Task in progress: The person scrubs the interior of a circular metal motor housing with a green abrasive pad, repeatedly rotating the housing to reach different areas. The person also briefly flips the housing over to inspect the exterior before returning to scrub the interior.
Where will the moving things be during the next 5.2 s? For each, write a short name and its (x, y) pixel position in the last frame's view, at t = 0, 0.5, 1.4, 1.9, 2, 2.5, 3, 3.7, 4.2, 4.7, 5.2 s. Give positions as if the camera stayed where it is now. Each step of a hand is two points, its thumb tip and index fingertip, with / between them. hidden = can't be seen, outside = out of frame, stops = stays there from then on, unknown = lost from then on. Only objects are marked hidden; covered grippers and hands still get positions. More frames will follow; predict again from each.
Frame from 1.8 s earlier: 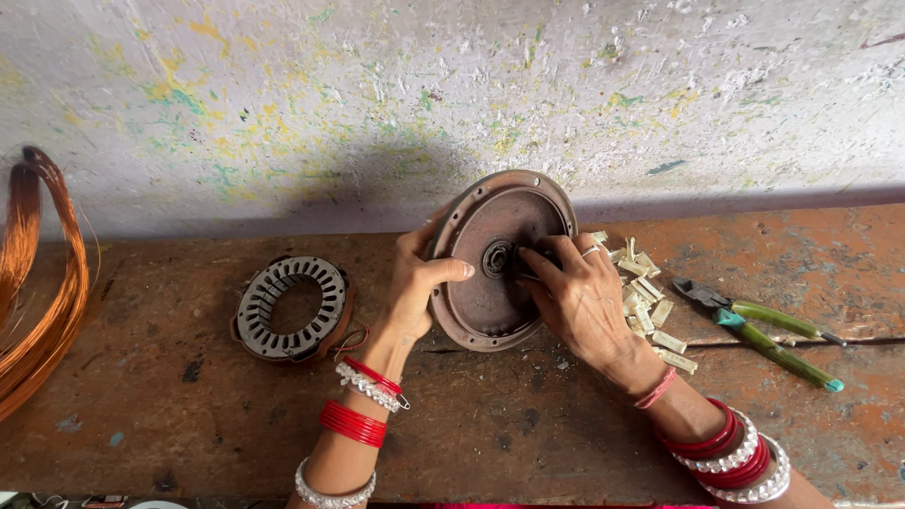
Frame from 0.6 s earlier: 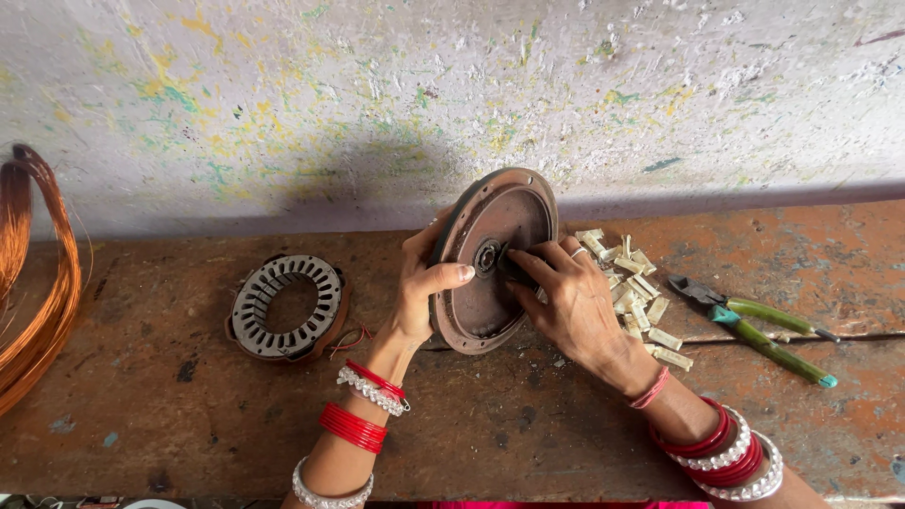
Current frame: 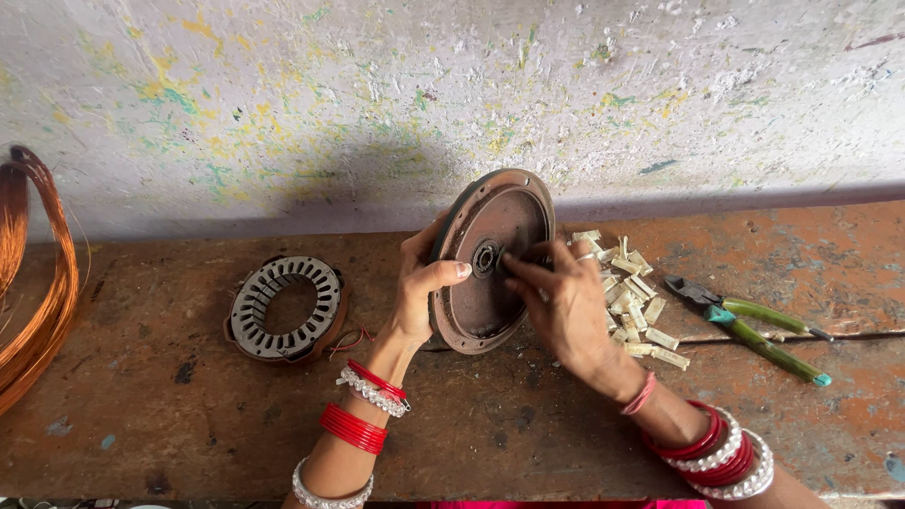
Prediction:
dark green abrasive pad: (515, 267) (499, 293) (498, 287) (525, 259) (525, 255) (515, 260) (550, 245) (539, 275) (537, 265) (518, 284) (516, 290)
left hand: (457, 269)/(476, 209) (450, 264)/(469, 216) (445, 264)/(464, 212) (450, 261)/(464, 210) (449, 261)/(464, 211) (452, 266)/(465, 211) (484, 302)/(486, 207) (489, 290)/(489, 205) (468, 283)/(474, 205) (441, 284)/(452, 229) (444, 282)/(461, 223)
right hand: (511, 280)/(505, 256) (510, 301)/(489, 279) (509, 301)/(495, 273) (528, 270)/(525, 248) (532, 270)/(527, 244) (523, 274)/(520, 249) (550, 255)/(539, 229) (538, 276)/(534, 260) (535, 279)/(532, 254) (539, 308)/(522, 274) (528, 304)/(522, 285)

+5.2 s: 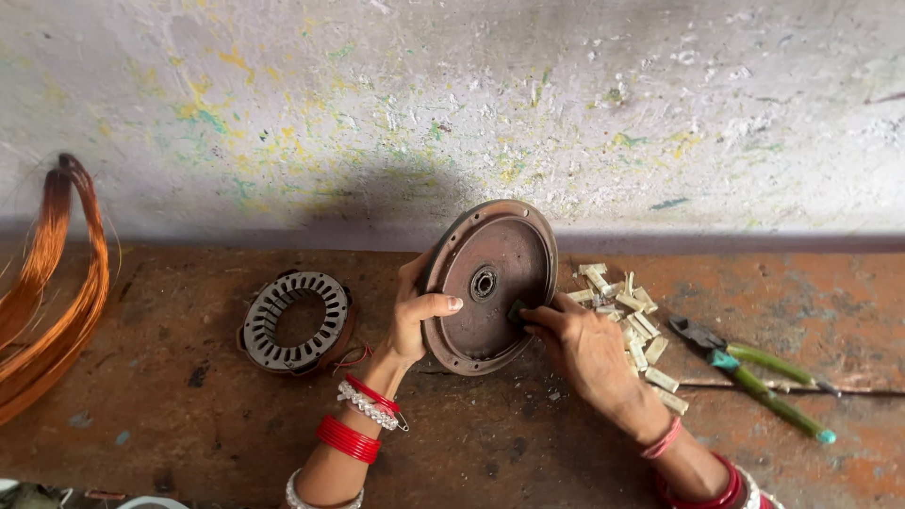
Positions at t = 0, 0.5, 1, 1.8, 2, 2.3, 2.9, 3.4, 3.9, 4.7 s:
round metal motor housing: (488, 287) (513, 287) (520, 296) (521, 298) (516, 294) (521, 298) (515, 291) stops
dark green abrasive pad: (523, 314) (540, 315) (510, 346) (522, 333) (515, 342) (536, 327) (501, 340) (532, 302) (511, 332) (527, 304)
left hand: (450, 304)/(471, 245) (486, 318)/(504, 231) (494, 330)/(513, 245) (500, 333)/(511, 252) (494, 323)/(502, 245) (502, 332)/(508, 252) (492, 315)/(497, 244) (502, 317)/(501, 245) (493, 312)/(495, 242) (496, 311)/(494, 244)
right hand: (534, 328)/(529, 309) (536, 319)/(533, 311) (515, 349)/(513, 340) (520, 337)/(518, 326) (505, 343)/(505, 333) (534, 330)/(540, 321) (494, 342)/(493, 327) (529, 311)/(531, 304) (517, 323)/(514, 315) (525, 312)/(526, 309)

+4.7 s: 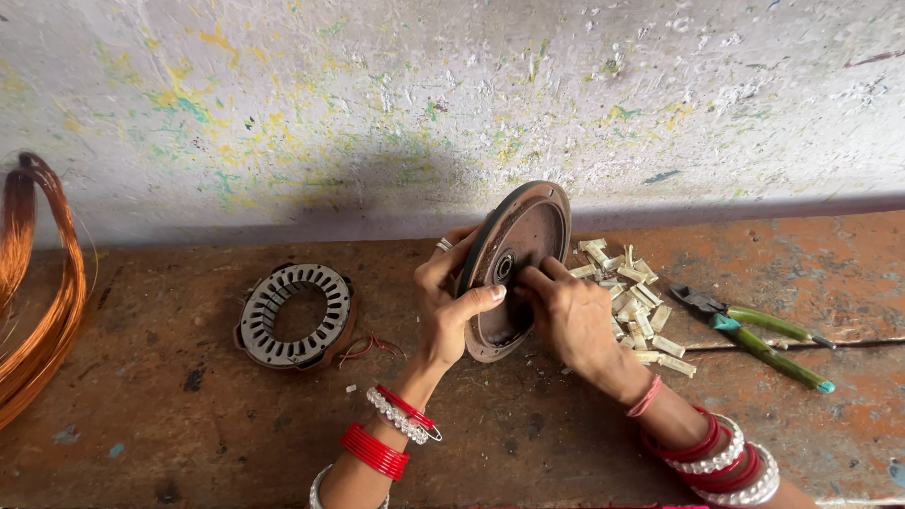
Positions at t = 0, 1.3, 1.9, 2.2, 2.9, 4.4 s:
round metal motor housing: (512, 270) (504, 265) (498, 273) (502, 282) stops
dark green abrasive pad: (523, 287) (551, 265) (561, 267) (565, 264) (598, 248) (524, 277)
left hand: (499, 292)/(490, 227) (485, 264)/(477, 222) (464, 259)/(463, 237) (456, 266)/(455, 248) (440, 252)/(413, 282) (508, 275)/(506, 272)
right hand: (522, 296)/(522, 292) (568, 253)/(548, 258) (568, 251)/(557, 257) (574, 246)/(561, 248) (611, 236)/(599, 235) (565, 257)/(544, 263)

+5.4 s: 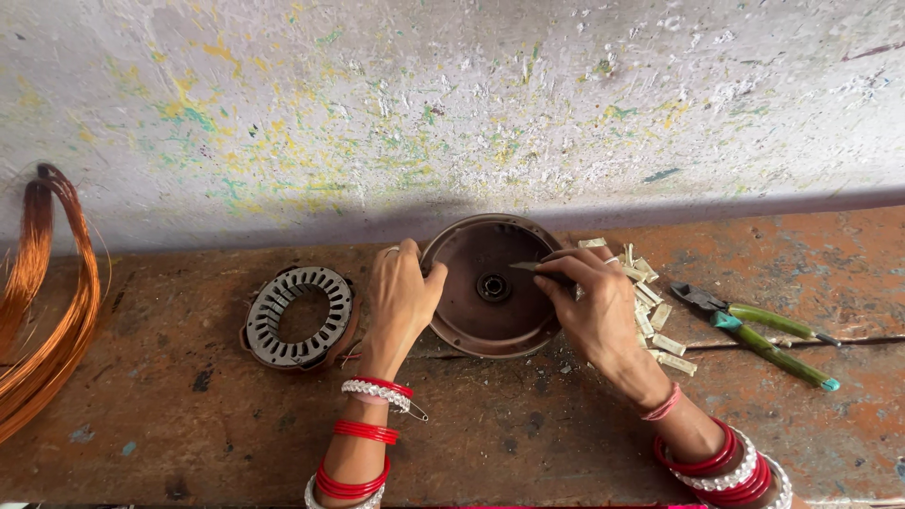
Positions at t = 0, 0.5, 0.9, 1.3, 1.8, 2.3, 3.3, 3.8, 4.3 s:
round metal motor housing: (493, 284) (490, 287) (492, 288) (502, 289) (490, 262) (515, 266) stops
dark green abrasive pad: (540, 269) (543, 268) (542, 268) (538, 281) (530, 258) (546, 275) (506, 325) (510, 318) (524, 305)
left hand: (438, 266)/(419, 263) (438, 271)/(405, 263) (437, 274)/(424, 269) (466, 265)/(451, 249) (458, 259)/(443, 237) (483, 275)/(480, 245) (479, 276)/(471, 243) stops
right hand: (541, 282)/(543, 266) (542, 281)/(546, 266) (544, 279)/(547, 267) (538, 301)/(537, 277) (562, 297)/(532, 255) (566, 288)/(546, 273) (512, 324)/(497, 317) (526, 314)/(507, 311) (557, 308)/(519, 305)

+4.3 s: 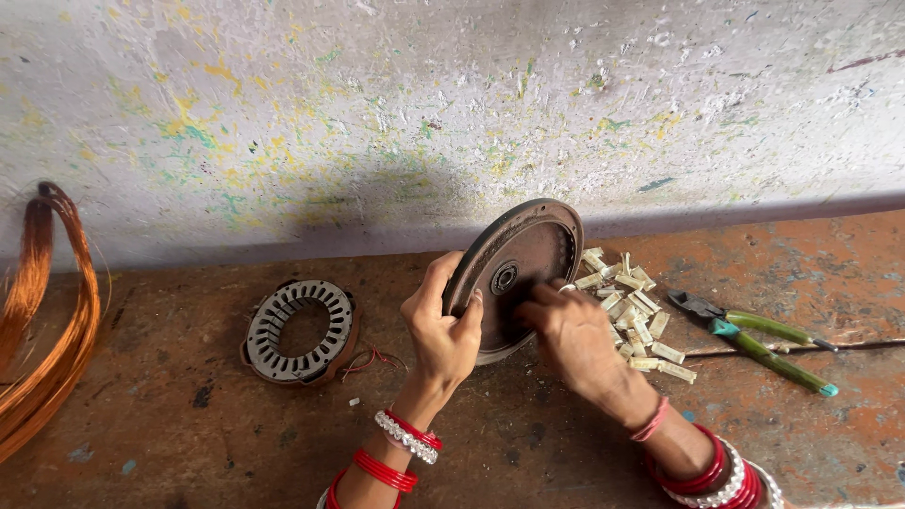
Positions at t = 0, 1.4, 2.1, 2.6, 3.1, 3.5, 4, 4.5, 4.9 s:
dark green abrasive pad: (523, 314) (519, 313) (530, 277) (539, 312) (541, 312) (539, 313) (539, 311) (552, 289) (555, 289)
right hand: (556, 316)/(518, 314) (527, 323)/(520, 309) (547, 290)/(545, 283) (530, 324)/(530, 306) (530, 323)/(530, 302) (528, 326)/(529, 304) (527, 325)/(530, 304) (547, 307)/(547, 302) (540, 303)/(546, 287)

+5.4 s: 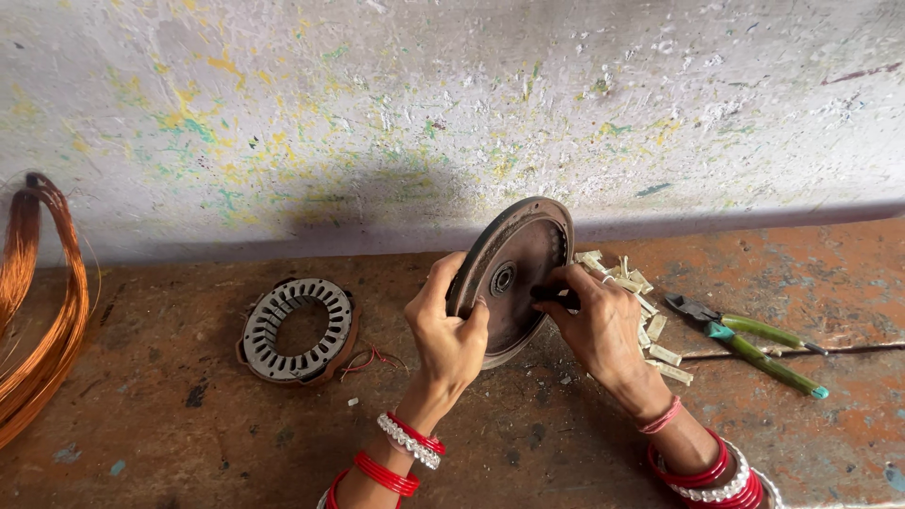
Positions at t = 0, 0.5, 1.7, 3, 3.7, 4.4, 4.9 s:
dark green abrasive pad: (553, 296) (539, 305) (525, 313) (515, 311) (540, 310) (519, 314) (514, 324)
left hand: (476, 295)/(473, 256) (486, 291)/(482, 253) (478, 293)/(472, 254) (472, 295)/(468, 256) (478, 272)/(474, 258) (470, 273)/(469, 258) (469, 274)/(473, 258)
right hand: (548, 303)/(553, 284) (561, 318)/(535, 306) (525, 312)/(512, 307) (515, 320)/(507, 311) (527, 313)/(520, 304) (514, 313)/(502, 307) (518, 321)/(501, 319)

